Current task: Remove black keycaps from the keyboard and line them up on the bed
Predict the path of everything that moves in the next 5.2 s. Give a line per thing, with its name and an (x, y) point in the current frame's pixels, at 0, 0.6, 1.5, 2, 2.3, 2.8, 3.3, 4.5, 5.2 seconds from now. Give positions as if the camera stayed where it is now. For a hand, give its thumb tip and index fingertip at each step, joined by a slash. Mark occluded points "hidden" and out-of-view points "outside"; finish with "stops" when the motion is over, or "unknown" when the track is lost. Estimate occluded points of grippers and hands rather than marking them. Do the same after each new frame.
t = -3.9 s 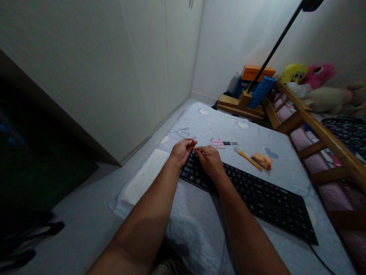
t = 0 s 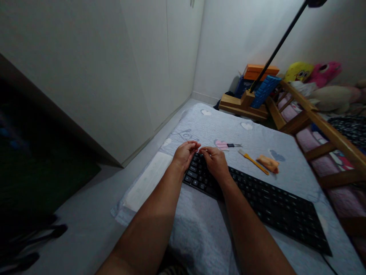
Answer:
thin cotton swab: (203, 152) (200, 152) (200, 151) (200, 152) (199, 153) (198, 153) (206, 154) (199, 153) (211, 152)
left hand: (195, 146)/(195, 143) (194, 146)/(195, 143) (195, 146)/(195, 143) (188, 140)/(193, 142) (185, 138)/(191, 142) (184, 138)/(191, 141) (185, 138)/(192, 141) (188, 138)/(194, 142) (192, 146)/(196, 144)
right hand: (203, 151)/(197, 152) (198, 153)/(193, 155) (199, 152)/(194, 155) (199, 152)/(195, 153) (198, 152)/(194, 156) (198, 153)/(194, 155) (203, 152)/(200, 156) (198, 153)/(193, 154) (212, 150)/(208, 154)

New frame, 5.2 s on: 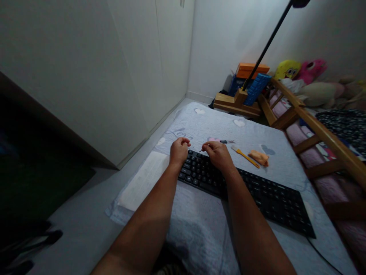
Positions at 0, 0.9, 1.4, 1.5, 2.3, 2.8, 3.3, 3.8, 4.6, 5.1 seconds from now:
left hand: (186, 144)/(189, 142) (189, 138)/(192, 149) (184, 148)/(189, 146) (184, 148)/(188, 146) (185, 148)/(188, 145) (186, 134)/(191, 139) (186, 140)/(190, 140) (185, 141)/(188, 139) (183, 141)/(186, 139) (183, 145)/(186, 140)

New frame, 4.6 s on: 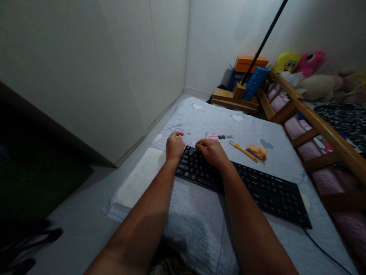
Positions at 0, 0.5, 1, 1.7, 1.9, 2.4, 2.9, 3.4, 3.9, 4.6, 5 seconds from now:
thin cotton swab: (199, 147) (201, 148) (203, 149) (200, 146) (200, 146) (199, 147) (203, 149) (204, 147) (204, 148) (211, 151) (210, 152)
left hand: (180, 137)/(183, 135) (180, 141)/(184, 136) (182, 143)/(185, 137) (182, 144)/(185, 139) (182, 143)/(185, 139) (186, 140)/(188, 137) (186, 138)/(186, 134) (185, 139)/(185, 134) (189, 144)/(192, 143) (187, 139)/(189, 138) (185, 137)/(187, 135)
right hand: (198, 146)/(195, 150) (200, 147)/(197, 151) (203, 145)/(199, 150) (199, 144)/(196, 148) (199, 144)/(195, 148) (198, 146)/(194, 150) (202, 147)/(199, 151) (203, 145)/(199, 149) (204, 145)/(200, 149) (209, 149)/(205, 152) (208, 152)/(204, 154)

